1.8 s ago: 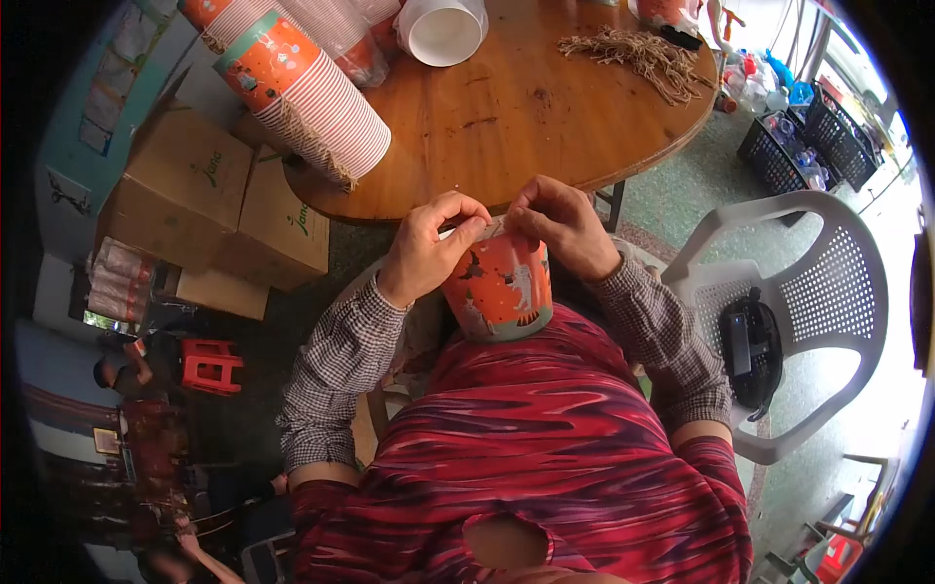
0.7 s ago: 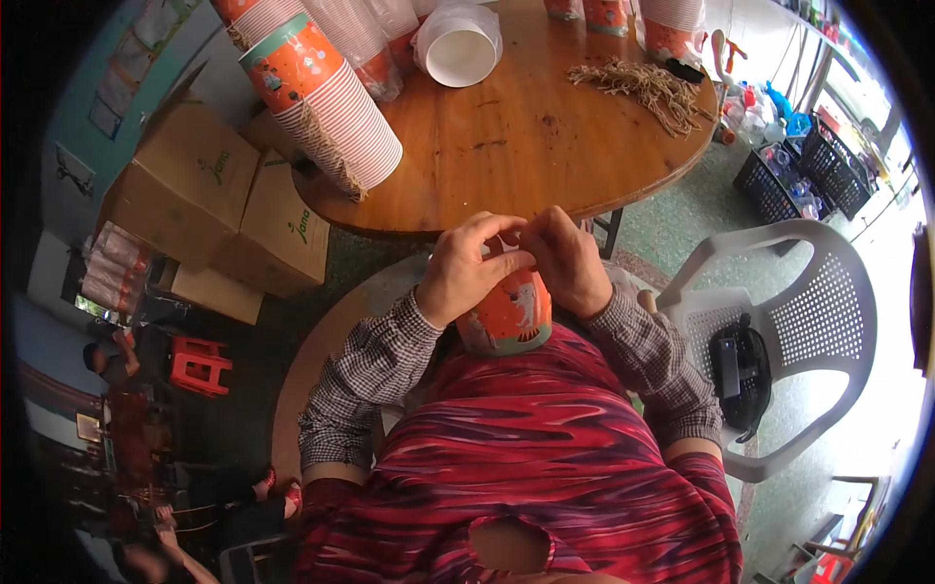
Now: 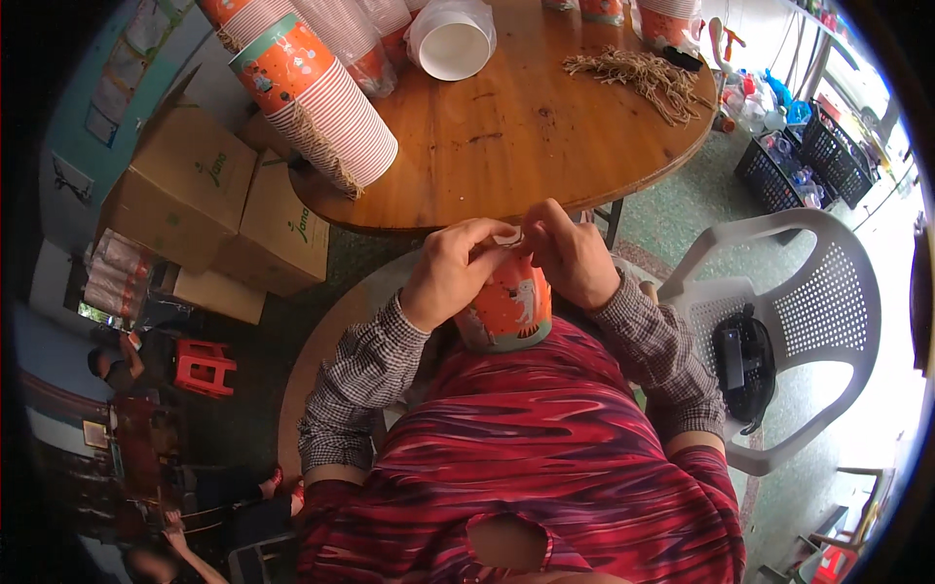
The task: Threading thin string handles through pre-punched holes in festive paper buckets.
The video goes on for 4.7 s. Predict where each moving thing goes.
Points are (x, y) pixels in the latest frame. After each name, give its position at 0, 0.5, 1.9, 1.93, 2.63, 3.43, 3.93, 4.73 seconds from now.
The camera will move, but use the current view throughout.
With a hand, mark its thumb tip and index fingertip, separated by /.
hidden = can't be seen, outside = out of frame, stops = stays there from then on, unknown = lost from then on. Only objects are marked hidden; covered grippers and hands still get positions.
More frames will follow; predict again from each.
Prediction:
orange Halloween paper bucket: (505, 296) (512, 298) (499, 298) (500, 297) (505, 294) (510, 278) (508, 276) (501, 275)
thin tan string: hidden hidden (478, 230) (479, 230) (484, 250) (506, 275) (511, 272) (495, 266)
left hand: (508, 252)/(512, 237) (516, 244)/(512, 239) (479, 248)/(479, 245) (480, 250)/(479, 246) (485, 259)/(490, 246) (479, 286)/(490, 269) (496, 295)/(503, 266) (480, 257)/(486, 245)
right hand: (534, 232)/(536, 225) (533, 232)/(538, 223) (497, 230)/(484, 217) (495, 233)/(483, 220) (505, 252)/(495, 243) (521, 331)/(505, 315) (523, 338)/(509, 327) (527, 305)/(519, 287)

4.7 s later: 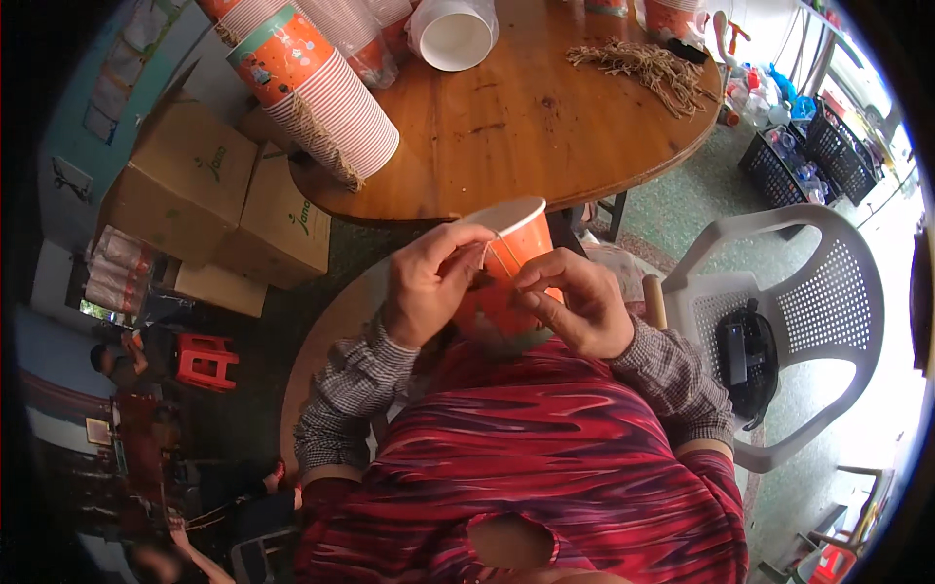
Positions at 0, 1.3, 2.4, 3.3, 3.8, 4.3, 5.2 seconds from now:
orange Halloween paper bucket: (505, 267) (467, 285) outside (286, 62) (290, 65) (284, 60) (281, 57)
thin tan string: (500, 258) (448, 359) hidden hidden hidden hidden hidden
left hand: (483, 249)/(490, 237) (443, 347)/(449, 344) (438, 234)/(433, 217) (470, 276)/(464, 264) (472, 280)/(467, 267) (475, 285)/(471, 273) (438, 93)/(429, 86)
right hand: (532, 298)/(524, 281) (549, 288)/(524, 258) outside (267, 9)/(275, 3) (270, 17)/(279, 10) (271, 24)/(276, 16) (530, 67)/(531, 65)

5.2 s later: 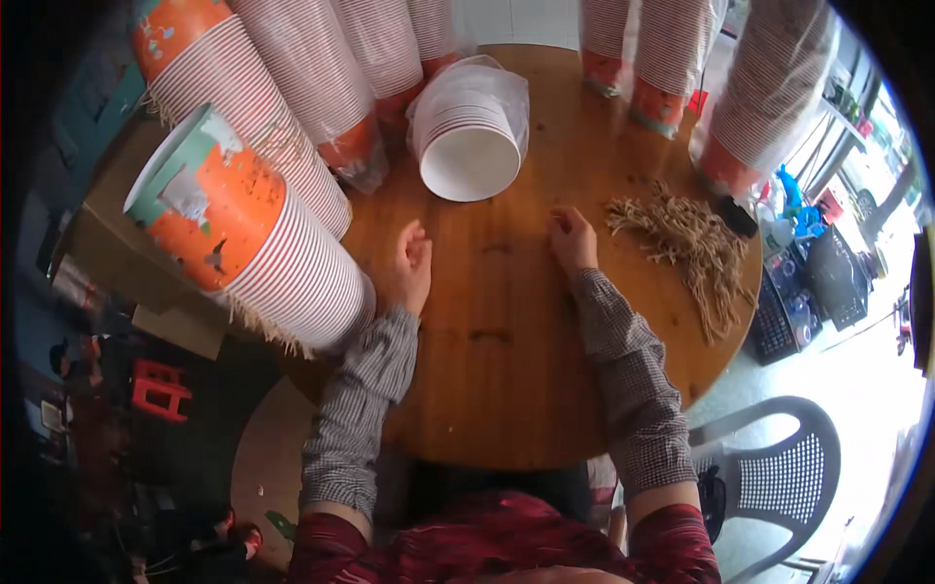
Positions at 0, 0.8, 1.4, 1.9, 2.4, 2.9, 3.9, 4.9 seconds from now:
orange Halloween paper bucket: (469, 161) (470, 180) (467, 233) (445, 233) stops
thin tan string: hidden hidden hidden hidden (617, 272) (561, 276) (589, 273) (584, 280)
left hand: (434, 240)/(424, 222) (434, 205)/(426, 195) (424, 262)/(416, 238) (503, 316)/(505, 296) (552, 295)/(538, 323) (507, 271)/(502, 294) (482, 266)/(498, 296) (506, 284)/(501, 284)
right hand: (556, 219)/(558, 212) (520, 192)/(522, 163) (658, 244)/(659, 243) (617, 243)/(620, 240) (553, 307)/(554, 303) (654, 245)/(657, 237) (520, 287)/(523, 287) (520, 285)/(526, 287)

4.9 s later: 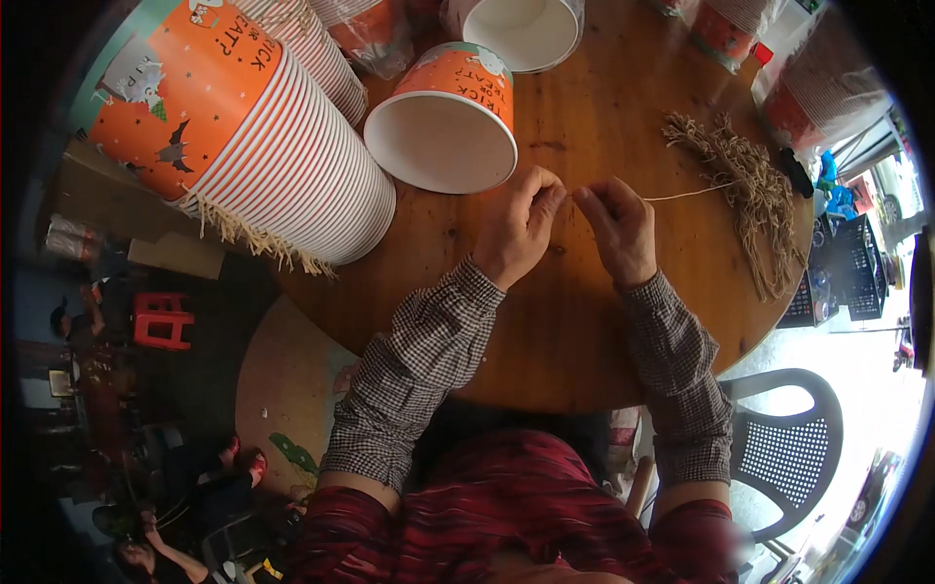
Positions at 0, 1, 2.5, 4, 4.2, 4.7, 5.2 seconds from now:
orange Halloween paper bucket: (444, 120) (444, 120) (547, 122) (551, 128) (544, 124) (539, 128) (485, 135)
thin tan string: (657, 199) (659, 196) (691, 197) (674, 200) (672, 194) (671, 193) (651, 192)
left hand: (563, 189)/(557, 188) (551, 187)/(550, 184) (487, 147)/(483, 123) (563, 195)/(550, 152) (567, 195)/(552, 147) (568, 201)/(565, 162) (548, 184)/(548, 169)
right hand: (578, 193)/(584, 196) (569, 198)/(572, 200) (627, 164)/(621, 162) (577, 189)/(582, 178) (576, 186)/(582, 175) (568, 192)/(578, 178) (566, 182)/(567, 170)

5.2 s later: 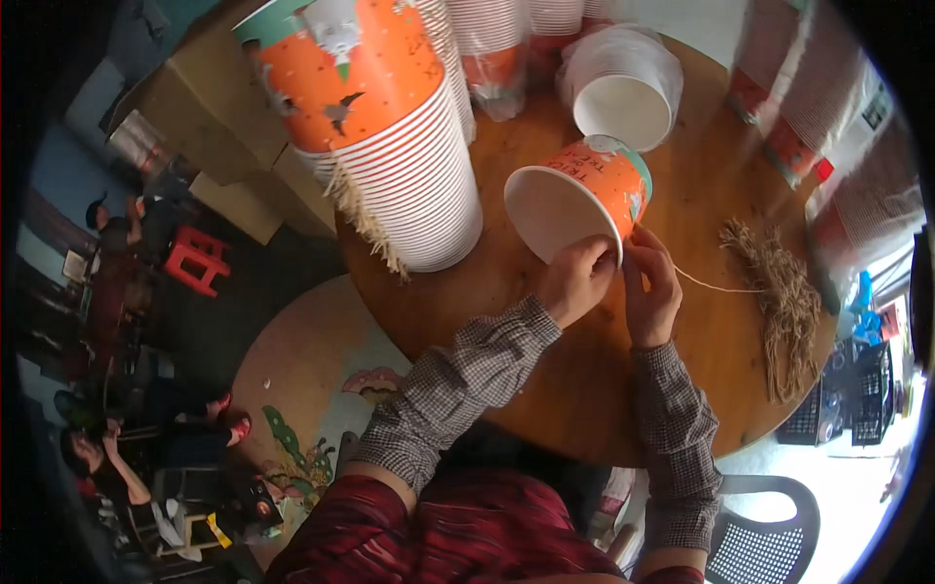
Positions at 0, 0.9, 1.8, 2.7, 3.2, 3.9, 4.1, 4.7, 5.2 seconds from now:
orange Halloween paper bucket: (580, 200) (604, 207) (612, 219) (603, 203) stops
thin tan string: (697, 282) (694, 276) (695, 273) (688, 293) (686, 293) (665, 286) (681, 293) (669, 293) (649, 308)
left hand: (615, 255)/(618, 243) (591, 240)/(592, 224) (587, 248)/(584, 236) (611, 249)/(614, 242) (619, 252)/(624, 256) (618, 257)/(624, 263) (617, 253)/(627, 259) (618, 263)/(625, 266) (618, 259)/(620, 256)
right hand: (630, 257)/(634, 247) (620, 252)/(622, 243) (616, 266)/(624, 249) (632, 280)/(636, 271) (634, 276)/(643, 263) (658, 277)/(662, 268) (632, 291)/(634, 276) (633, 271)/(630, 269) (626, 284)/(633, 276)

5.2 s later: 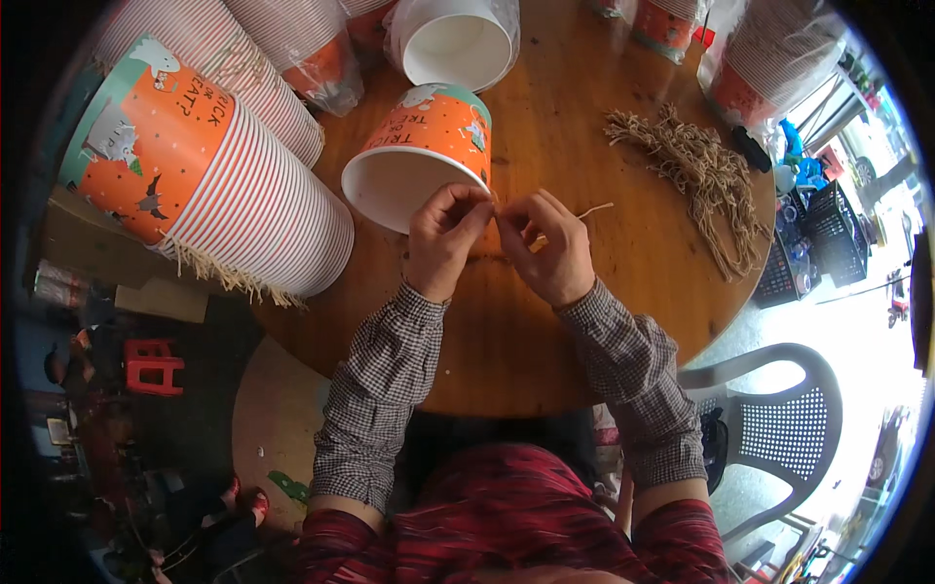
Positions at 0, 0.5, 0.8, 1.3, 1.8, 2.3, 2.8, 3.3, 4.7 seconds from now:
thin tan string: (544, 238) (549, 233) (542, 232) (542, 237) (539, 239) (544, 242) (544, 243) (519, 259) (499, 219)

